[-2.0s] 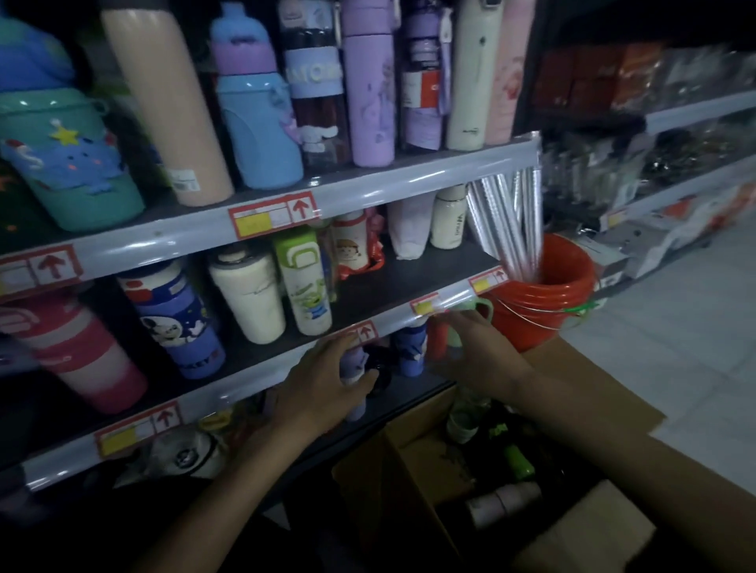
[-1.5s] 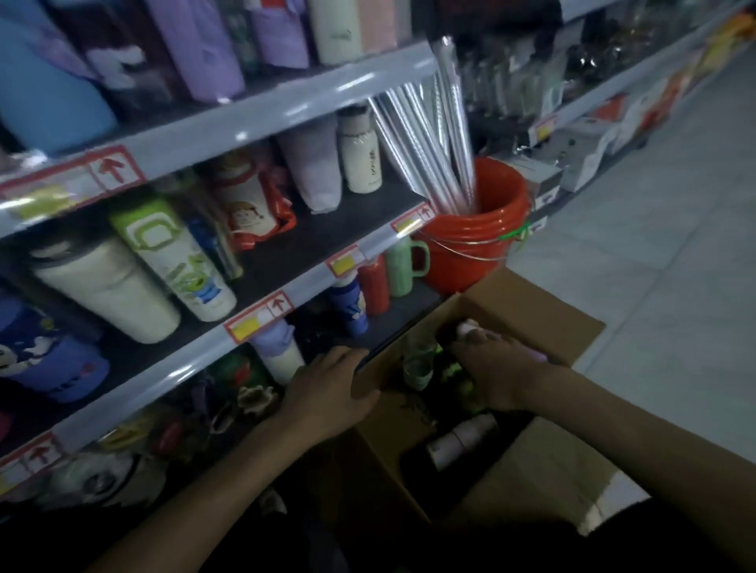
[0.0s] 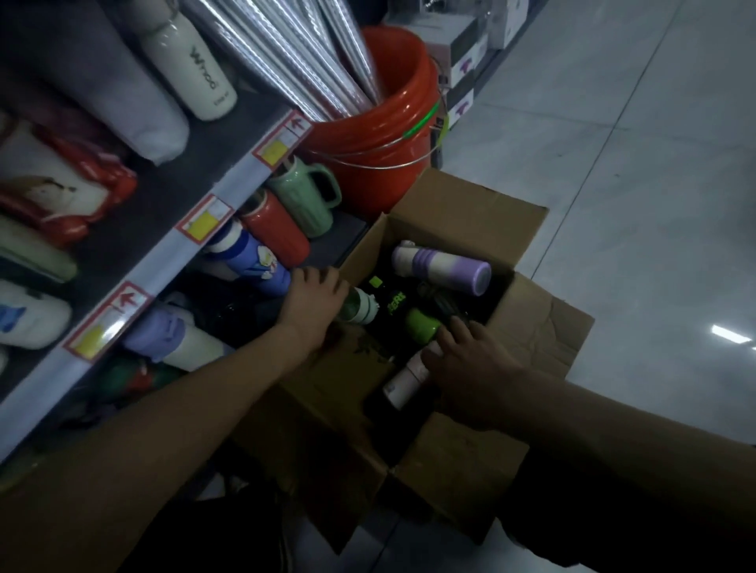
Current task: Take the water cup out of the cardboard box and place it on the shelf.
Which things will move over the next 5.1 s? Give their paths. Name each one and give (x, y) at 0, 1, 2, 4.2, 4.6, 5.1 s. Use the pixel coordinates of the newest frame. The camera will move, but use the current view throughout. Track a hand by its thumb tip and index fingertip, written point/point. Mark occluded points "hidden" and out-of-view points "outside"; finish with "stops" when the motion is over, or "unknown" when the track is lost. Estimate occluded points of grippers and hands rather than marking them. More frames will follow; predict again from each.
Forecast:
clear bottle with pale green lid: (352, 305) (220, 197) (162, 232) (20, 191) (10, 181) (10, 181)
left hand: (316, 321)/(339, 274) (160, 279)/(200, 247) (133, 299)/(93, 267) (43, 263)/(39, 215) (83, 280)/(52, 236) (228, 358)/(195, 287)
right hand: (429, 394)/(423, 345) (192, 228)/(231, 217) (138, 279)/(148, 241) (88, 227)/(74, 174) (116, 271)/(105, 196) (284, 371)/(282, 258)

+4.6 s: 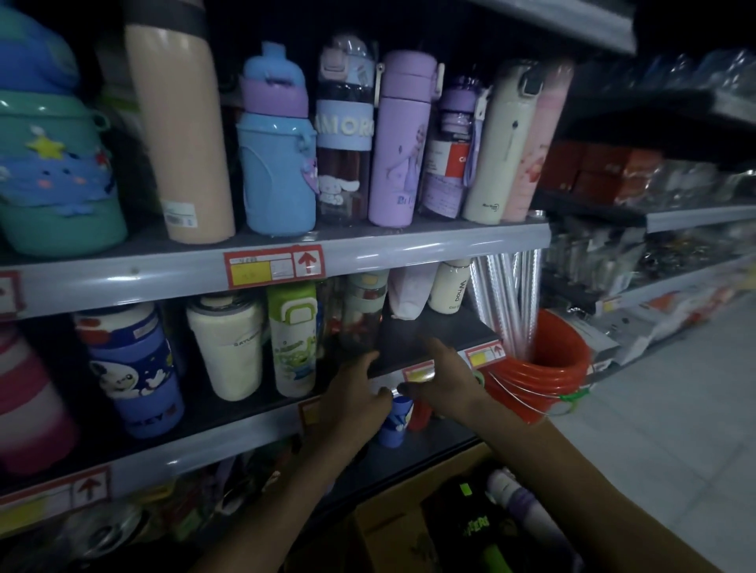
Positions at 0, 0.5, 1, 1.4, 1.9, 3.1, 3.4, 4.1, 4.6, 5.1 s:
pink panda bottle: outside outside outside outside outside (494, 448) (499, 436) (483, 424) (452, 416) (410, 374)
left hand: (386, 388)/(378, 350) (444, 507)/(432, 433) outside/(465, 558) outside outside (472, 456)/(448, 445) (467, 449)/(463, 443) (465, 433)/(472, 433) (442, 436)/(435, 425) (401, 429)/(381, 373)
right hand: (400, 392)/(414, 344) (498, 553)/(507, 455) outside outside outside (511, 480)/(500, 474) (520, 444)/(495, 434) (513, 432)/(508, 418) (470, 432)/(466, 411) (400, 419)/(408, 381)

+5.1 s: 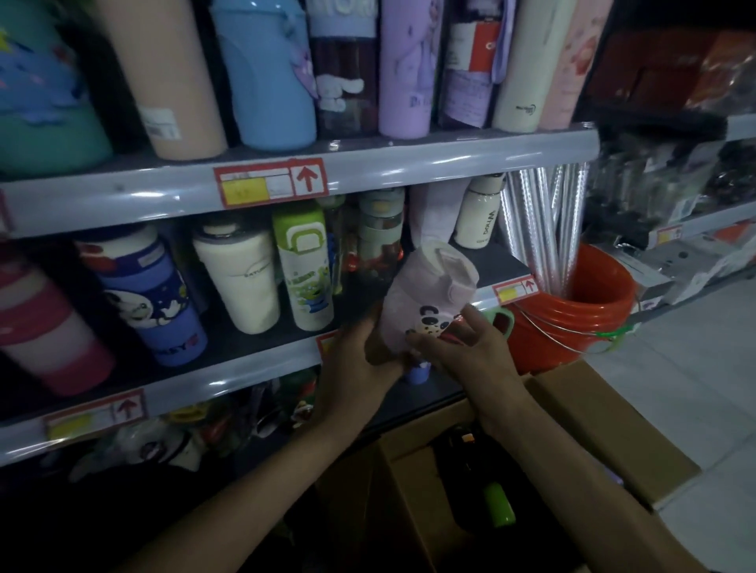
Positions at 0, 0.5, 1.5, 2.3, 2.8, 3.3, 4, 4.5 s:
pink panda bottle: (425, 301) (401, 249) (383, 252) (377, 252) (372, 251) (371, 258) stops
left hand: (416, 358)/(395, 302) (386, 299)/(373, 265) (379, 299)/(366, 273) (381, 295)/(366, 276) (385, 301)/(356, 273) (379, 308)/(370, 285) (440, 377)/(427, 327) (482, 492)/(491, 422)
right hand: (415, 347)/(425, 310) (385, 298)/(413, 256) (376, 294)/(401, 258) (366, 289)/(391, 268) (365, 286)/(390, 267) (388, 305)/(403, 278) (479, 392)/(484, 336) (551, 534)/(538, 467)

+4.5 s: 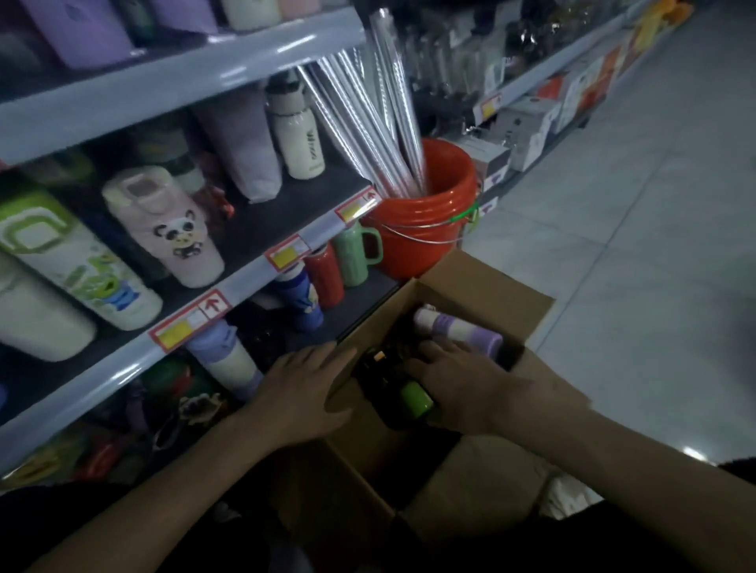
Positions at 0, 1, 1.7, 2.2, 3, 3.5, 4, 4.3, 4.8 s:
purple and white thermos: (458, 332) (458, 331) (455, 333) (417, 329) (369, 268) (409, 258) (387, 248) (365, 233) (314, 229)
left hand: (356, 403)/(353, 339) (469, 365)/(489, 325) (465, 358)/(486, 326) (400, 356)/(413, 317) (317, 281)/(320, 274) (367, 298)/(369, 269) (333, 284)/(376, 280) (357, 287)/(331, 247) (275, 272)/(314, 261)
right hand: (417, 410)/(402, 359) (529, 416)/(516, 369) (524, 411)/(518, 378) (485, 407)/(477, 373) (378, 321)/(388, 319) (416, 207)/(406, 233) (385, 204)/(367, 220) (376, 217)/(364, 205) (333, 246)/(316, 243)

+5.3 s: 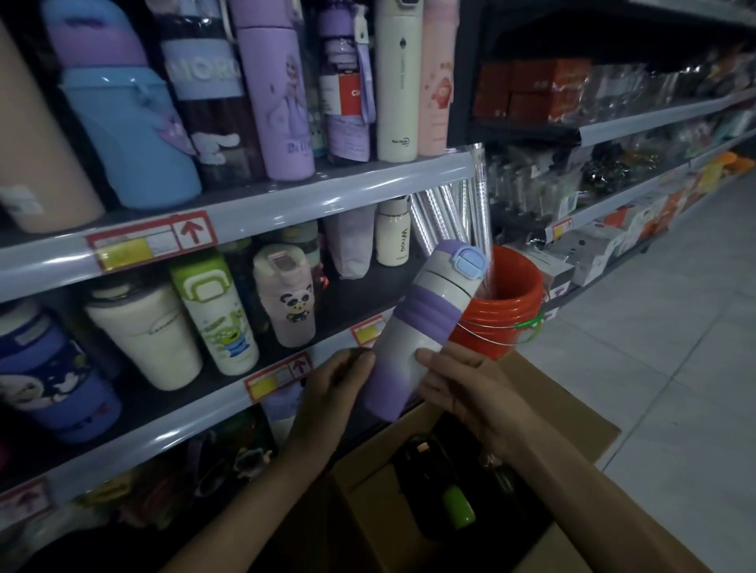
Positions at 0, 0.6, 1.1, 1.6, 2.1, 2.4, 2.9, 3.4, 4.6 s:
purple and white thermos: (423, 328) (395, 272) (372, 253) (352, 251) stops
left hand: (369, 356)/(377, 350) (382, 328)/(384, 300) (366, 302)/(366, 277) (364, 300)/(342, 261) (355, 303)/(342, 268) (365, 306)/(347, 272) (394, 367)/(381, 330) (438, 479)/(431, 413) (478, 490)/(444, 498)
right hand: (422, 360)/(417, 360) (386, 314)/(391, 288) (363, 291)/(368, 270) (357, 275)/(366, 259) (365, 285)/(369, 265) (385, 299)/(392, 264) (425, 379)/(430, 325) (501, 519)/(497, 435) (564, 544)/(554, 489)

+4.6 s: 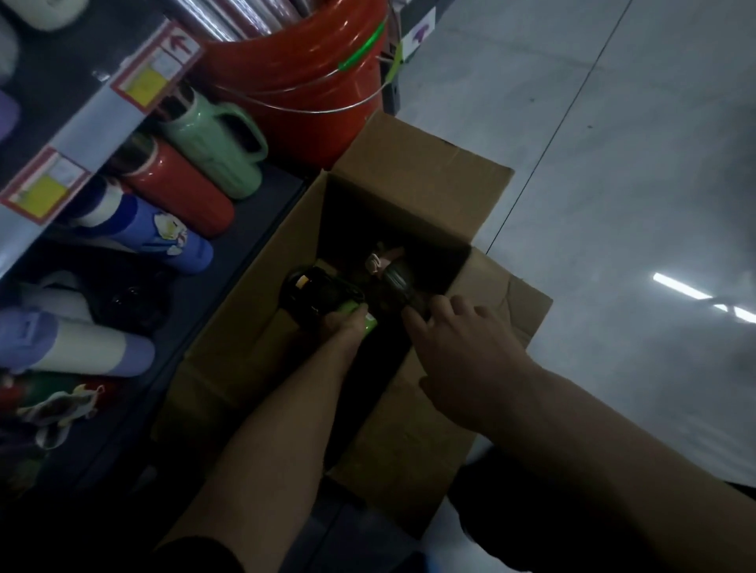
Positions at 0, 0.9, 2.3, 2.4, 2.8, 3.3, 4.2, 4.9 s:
black and green bottle: (328, 301) (301, 314) (162, 238) (139, 237) (134, 215) outside outside outside
left hand: (368, 303)/(341, 320) (296, 360)/(260, 310) (42, 275)/(121, 285) (22, 282)/(85, 290) (74, 316)/(60, 265) outside outside outside
right hand: (414, 367)/(403, 303) (347, 407)/(342, 356) (72, 238)/(112, 232) (48, 238)/(56, 250) (113, 279)/(121, 228) outside outside outside

